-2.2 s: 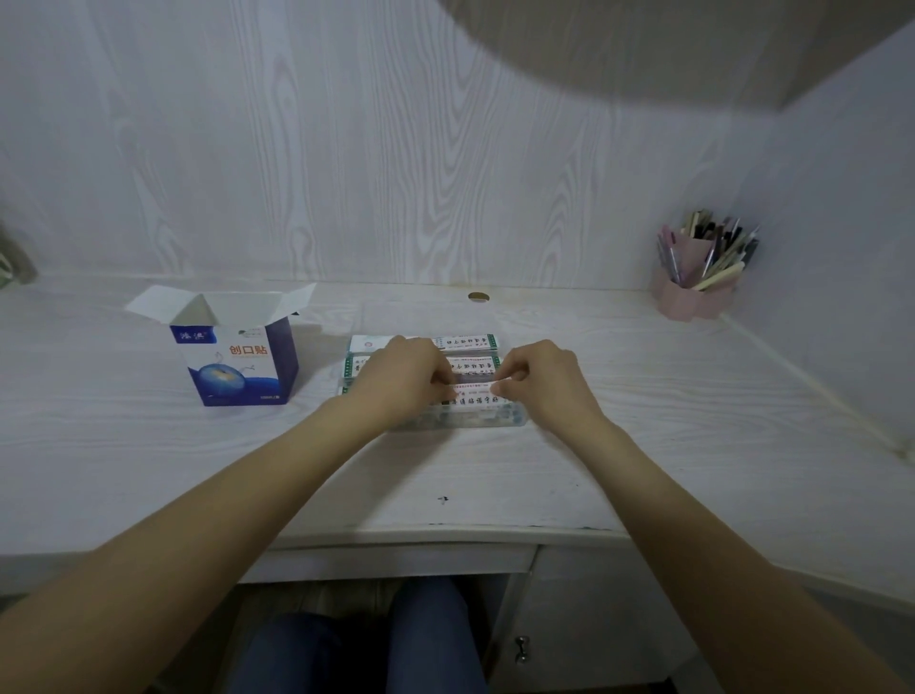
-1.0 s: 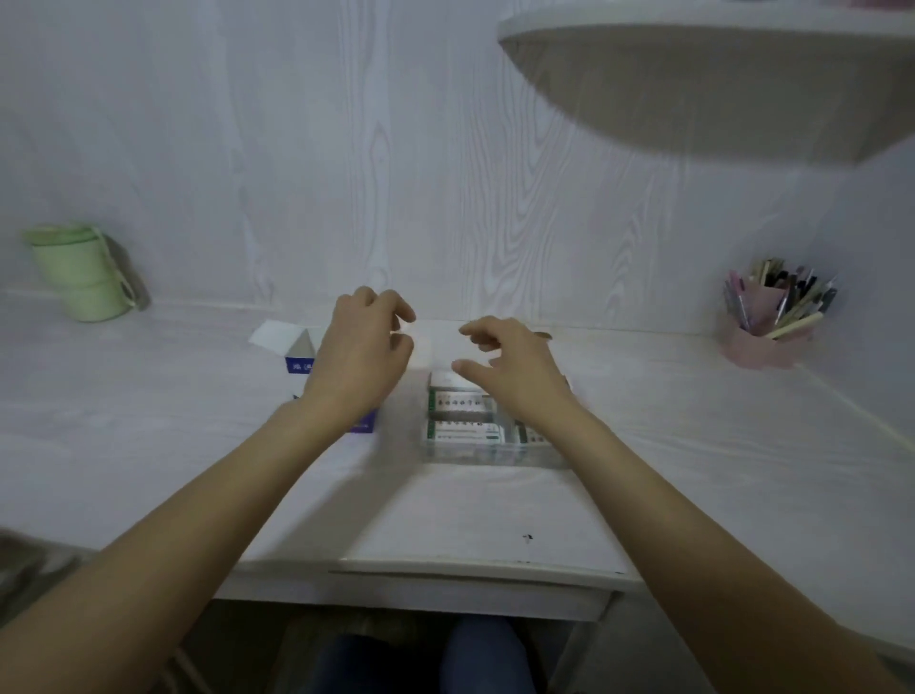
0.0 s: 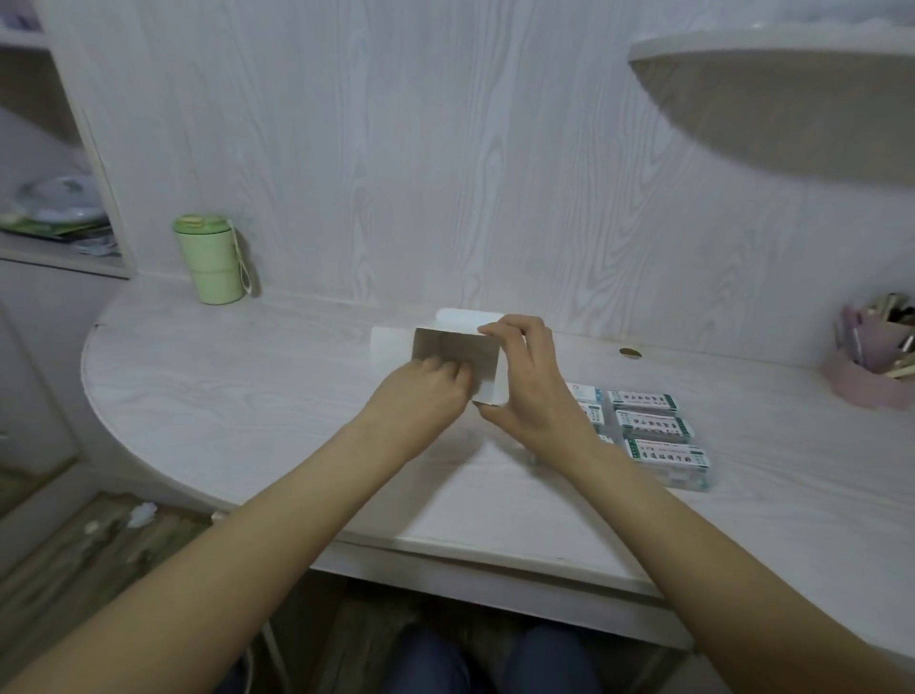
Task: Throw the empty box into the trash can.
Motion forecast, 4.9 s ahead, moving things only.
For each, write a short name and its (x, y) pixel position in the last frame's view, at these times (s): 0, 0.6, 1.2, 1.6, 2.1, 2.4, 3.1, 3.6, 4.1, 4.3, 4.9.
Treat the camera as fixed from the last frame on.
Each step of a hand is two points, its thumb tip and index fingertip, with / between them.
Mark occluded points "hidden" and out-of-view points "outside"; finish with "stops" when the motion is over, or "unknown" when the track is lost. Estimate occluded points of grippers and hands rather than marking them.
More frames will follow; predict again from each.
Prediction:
blue and white cardboard bandage box: (455, 363) (452, 353) (458, 348) (458, 352) (462, 358) (457, 359) (454, 373) (459, 380) (458, 391) stops
wrapped adhesive bandage: hidden hidden hidden hidden hidden hidden hidden hidden (483, 343) (476, 313) (500, 321)
left hand: (392, 427)/(429, 413) (469, 396)/(471, 374) (462, 376)/(468, 363) (471, 388)/(473, 370) (465, 393)/(473, 400) (459, 394)/(468, 393) (457, 402)/(459, 403) (470, 385)/(466, 391) (467, 337)/(479, 334) (453, 314)/(461, 306) (482, 331)/(495, 322)
right hand: (483, 401)/(484, 330) (480, 392)/(479, 321) (492, 385)/(488, 317) (488, 388)/(486, 322) (493, 393)/(491, 327) (487, 392)/(484, 327) (470, 401)/(473, 340) (473, 385)/(477, 321) (473, 383)/(483, 326) (469, 378)/(485, 300) (519, 316)/(509, 314)

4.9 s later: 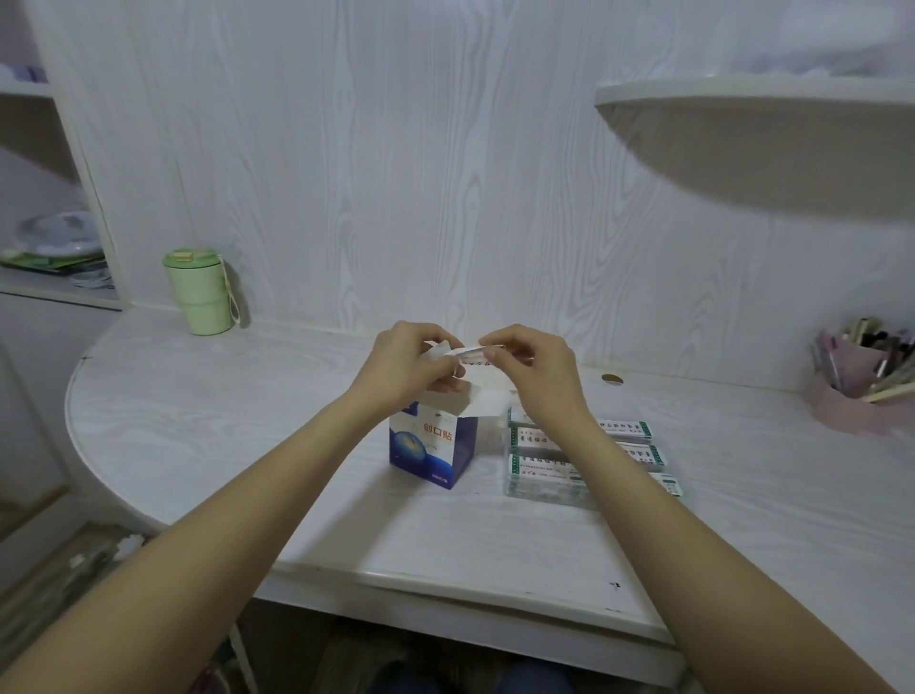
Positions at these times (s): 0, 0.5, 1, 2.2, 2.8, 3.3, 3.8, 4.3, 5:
wrapped adhesive bandage: hidden (623, 409) (639, 474) stops
wrapped adhesive bandage: (469, 353) (604, 407) (571, 420) (606, 421) (581, 367) (582, 368) (581, 369) (600, 382) (634, 405)
left hand: (452, 363)/(465, 354) (588, 383)/(596, 400) (586, 399)/(589, 417) (630, 434)/(623, 430) (579, 365)/(586, 367) (583, 367)/(591, 367) (582, 367)/(590, 368) (608, 386)/(596, 380) (641, 405)/(647, 395)
right hand: (487, 349)/(478, 347) (642, 395)/(640, 399) (650, 455)/(657, 463) (620, 429)/(624, 425) (642, 436)/(642, 438) (638, 429)/(631, 429) (605, 444)/(607, 446) (626, 401)/(618, 406) (652, 405)/(651, 396)

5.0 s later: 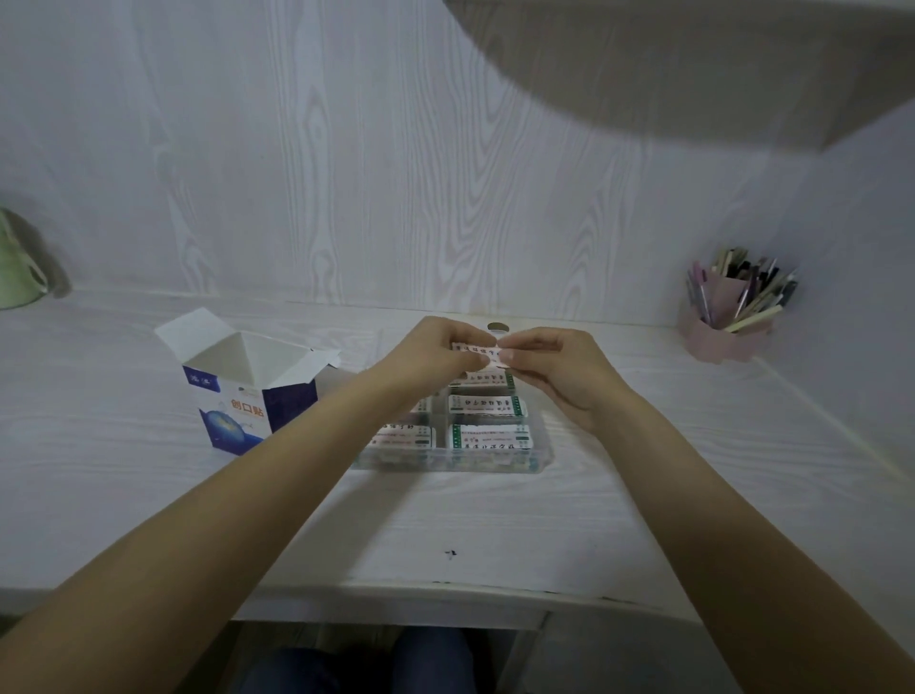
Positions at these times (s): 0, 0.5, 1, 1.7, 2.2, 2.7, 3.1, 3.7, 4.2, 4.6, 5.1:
clear plastic compartment case with hinged lid: (442, 419) (442, 419) (442, 419) (442, 419) (442, 419) (442, 419) (442, 419) (443, 409) (428, 437) (427, 453) (425, 455)
wrapped adhesive bandage: (482, 356) (489, 365) (482, 379) (479, 381) (478, 381) (484, 378) (484, 378) (484, 378) (484, 378) hidden hidden
left hand: (488, 355)/(498, 343) (463, 347)/(469, 342) (462, 369)/(464, 359) (469, 374)/(458, 363) (441, 374)/(444, 354) (468, 361)/(466, 345) (455, 349)/(452, 348) (402, 280)/(400, 239) (380, 364)/(382, 354) (373, 435)/(379, 414) (380, 437)/(372, 453)
right hand: (499, 355)/(499, 345) (502, 359)/(502, 355) (497, 373)/(497, 372) (493, 376)/(496, 378) (493, 377)/(496, 378) (519, 325)/(521, 340) (509, 373)/(510, 363) (518, 345)/(518, 326) (513, 382)/(497, 352) (515, 450)/(495, 408) (500, 449)/(499, 453)

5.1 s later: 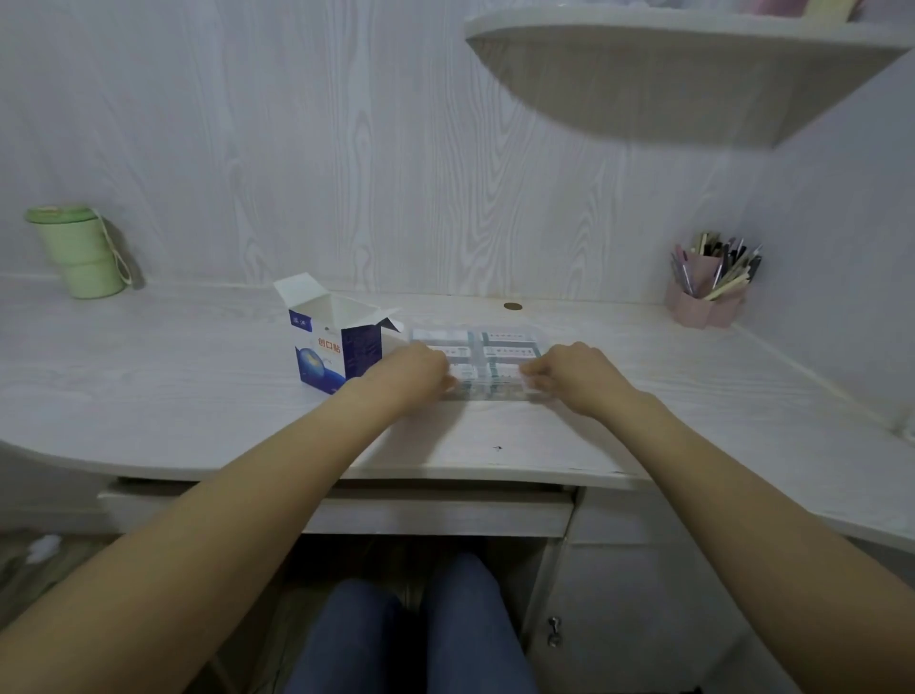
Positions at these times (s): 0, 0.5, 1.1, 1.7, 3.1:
blue and white cardboard bandage box: (337, 348) (337, 348) (337, 348) (337, 348) (34, 392)
clear plastic compartment case with hinged lid: (480, 362) (481, 364) (481, 364) (480, 363) (427, 359)
left hand: (436, 368)/(428, 384) (426, 365)/(438, 364) (435, 364)/(436, 374) (432, 367)/(434, 371) outside
right hand: (530, 371)/(529, 379) (536, 387)/(536, 382) (539, 377)/(536, 373) (544, 371)/(534, 373) (41, 364)/(65, 378)

